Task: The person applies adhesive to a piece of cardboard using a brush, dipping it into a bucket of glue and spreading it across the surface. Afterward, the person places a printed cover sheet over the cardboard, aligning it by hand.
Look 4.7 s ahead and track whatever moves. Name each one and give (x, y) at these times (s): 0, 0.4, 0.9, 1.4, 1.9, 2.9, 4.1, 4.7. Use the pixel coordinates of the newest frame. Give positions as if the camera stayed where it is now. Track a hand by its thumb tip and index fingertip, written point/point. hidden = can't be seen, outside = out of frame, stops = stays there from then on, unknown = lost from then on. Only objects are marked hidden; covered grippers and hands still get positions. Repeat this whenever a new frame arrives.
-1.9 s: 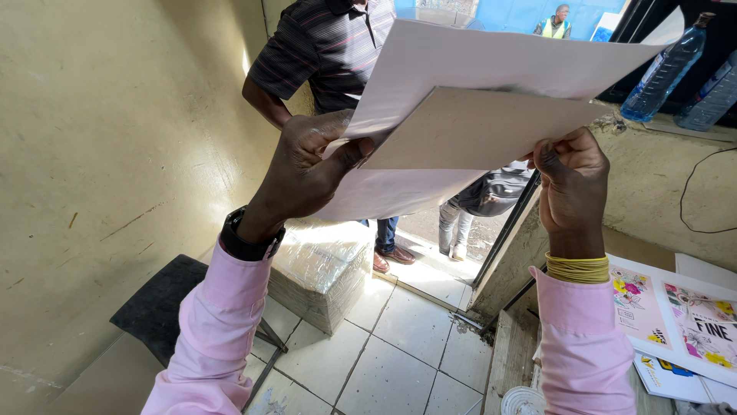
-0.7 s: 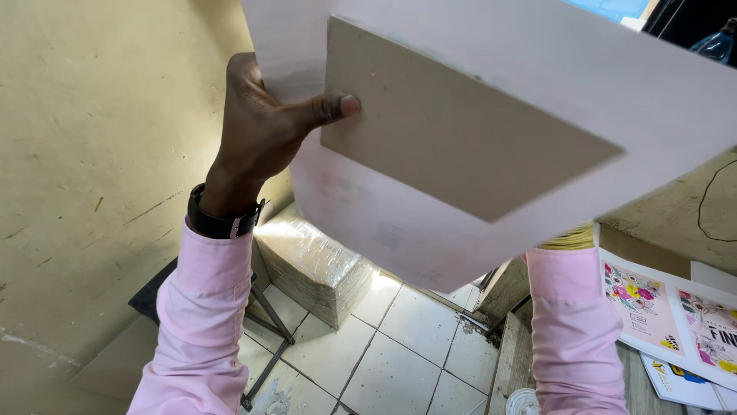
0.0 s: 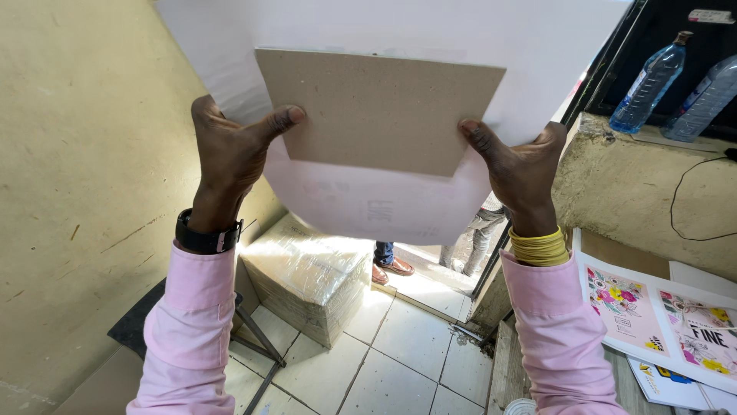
grey-brown cardboard piece: (378, 113) (379, 111) (377, 118) (386, 121) (389, 117) (378, 119) (394, 131) (376, 135)
floral printed cover sheet: (378, 133) (379, 129) (379, 135) (389, 139) (385, 130) (378, 130) (394, 146) (374, 146)
left hand: (310, 113)/(285, 89) (305, 122)/(282, 98) (311, 128)/(287, 102) (313, 140)/(296, 120) (323, 130)/(305, 118) (314, 132)/(288, 111) (333, 146)/(302, 122) (319, 140)/(295, 118)
right hand: (457, 128)/(479, 124) (453, 147)/(480, 131) (459, 144)/(485, 133) (468, 140)/(491, 138) (459, 130)/(505, 101) (449, 123)/(476, 113) (459, 120)/(480, 123) (457, 115)/(481, 111)

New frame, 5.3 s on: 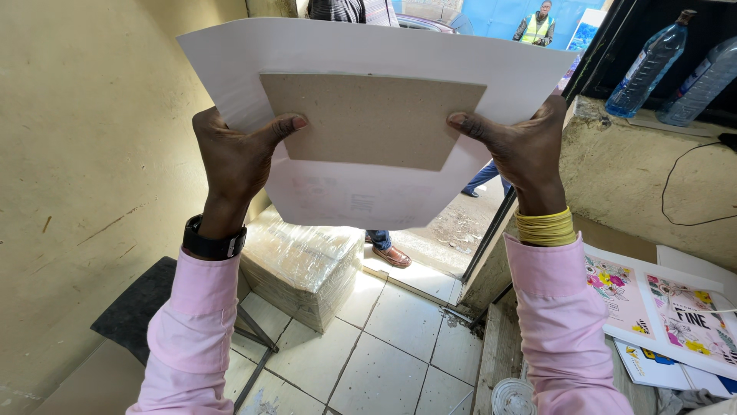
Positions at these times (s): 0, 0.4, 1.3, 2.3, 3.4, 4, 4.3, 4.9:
grey-brown cardboard piece: (368, 122) (384, 120) (377, 103) (237, 18) (269, 35) (288, 39) (285, 43) (288, 46)
floral printed cover sheet: (368, 134) (379, 136) (368, 126) (247, 57) (271, 70) (289, 70) (287, 74) (287, 78)
left hand: (305, 125)/(282, 107) (320, 121)/(295, 121) (303, 98)/(267, 114) (108, 18)/(61, 36) (165, 46)/(108, 51) (179, 48)/(148, 49) (178, 51)/(145, 62) (186, 52)/(150, 66)
right hand: (452, 111)/(480, 94) (466, 127)/(502, 104) (462, 113)/(499, 113) (377, 19)/outside (381, 29)/(407, 1) (388, 37)/(414, 20) (386, 44)/(415, 31) (390, 54)/(419, 37)

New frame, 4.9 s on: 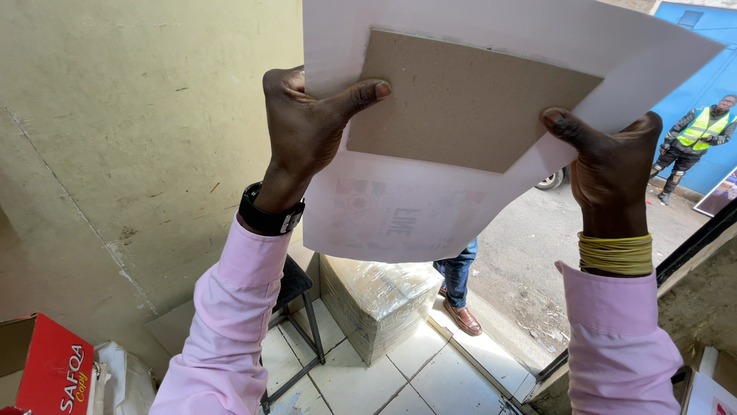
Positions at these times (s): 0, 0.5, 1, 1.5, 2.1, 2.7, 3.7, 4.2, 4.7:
grey-brown cardboard piece: (458, 101) (435, 105) (429, 105) (455, 115) (459, 115) (439, 112) (428, 111) (432, 118) (433, 121)
floral printed cover sheet: (449, 124) (432, 123) (426, 123) (448, 136) (449, 135) (433, 133) (423, 132) (427, 136) (426, 139)
left hand: (390, 94)/(363, 99) (359, 96)/(339, 85) (352, 96)/(334, 86) (380, 106)/(340, 134) (386, 107)/(337, 133) (361, 95)/(345, 92) (361, 93)/(322, 113) (368, 102)/(304, 129) (366, 105)/(297, 132)
right hand: (543, 122)/(576, 113) (518, 117)/(551, 101) (516, 116)/(546, 100) (537, 127)/(563, 109) (544, 136)/(577, 118) (522, 129)/(550, 116) (516, 140)/(543, 108) (533, 112)/(572, 94) (532, 119)/(587, 106)

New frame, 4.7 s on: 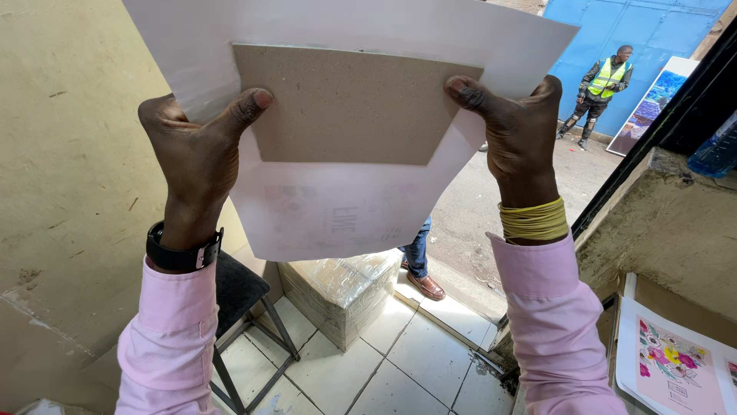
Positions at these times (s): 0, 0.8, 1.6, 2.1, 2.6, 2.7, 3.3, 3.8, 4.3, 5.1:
grey-brown cardboard piece: (351, 106) (359, 106) (374, 98) (368, 96) (368, 95) (377, 94) (395, 92) (388, 79) hidden hidden
floral printed cover sheet: (348, 127) (357, 128) (369, 120) (365, 120) (367, 118) (374, 118) (389, 117) (382, 109) (465, 236) (441, 251)
left hand: (274, 96)/(193, 137) (279, 94)/(240, 127) (290, 99)/(244, 138) (283, 91)/(257, 110) (287, 94)/(267, 89) (288, 92)/(267, 96) (301, 96)/(284, 98) (291, 115)/(258, 104) (392, 329)/(401, 302) (360, 315)/(363, 304)
right hand: (453, 93)/(505, 73) (459, 96)/(484, 75) (459, 93)/(476, 80) (459, 91)/(476, 77) (461, 89)/(483, 72) (468, 89)/(491, 72) (487, 97)/(513, 71) (469, 130)/(499, 70) (492, 149)/(525, 109) (519, 220)/(529, 198)

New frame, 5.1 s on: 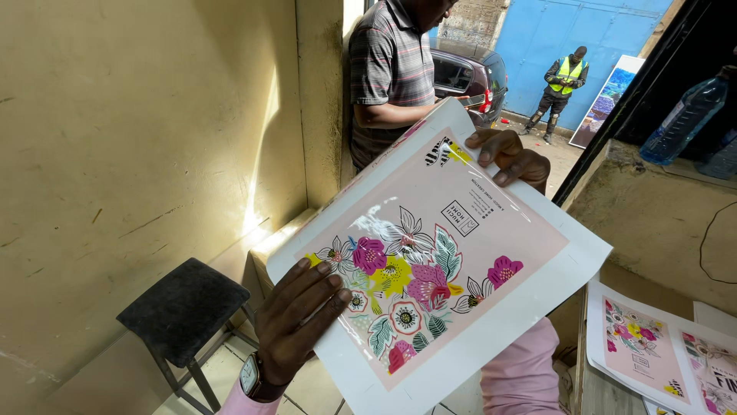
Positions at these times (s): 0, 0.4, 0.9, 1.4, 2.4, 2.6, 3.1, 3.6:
grey-brown cardboard piece: hidden hidden (379, 167) (372, 122) (379, 58) (384, 59) (352, 67) (358, 70)
floral printed cover sheet: (420, 242) (415, 241) (375, 178) (370, 148) (370, 102) (375, 104) (351, 110) (359, 112)
left hand: (345, 310)/(347, 298) (345, 302)/(347, 294) (298, 214)/(284, 212) (297, 166)/(276, 173) (284, 104)/(220, 123) (285, 98)/(227, 113) (253, 88)/(184, 109) (260, 95)/(183, 115)
right hand: (492, 209)/(500, 188) (489, 211)/(497, 194) (451, 179)/(462, 160) (441, 139)/(455, 144) (473, 81)/(512, 70) (476, 79)/(515, 71) (469, 84)/(499, 71) (477, 84)/(499, 68)

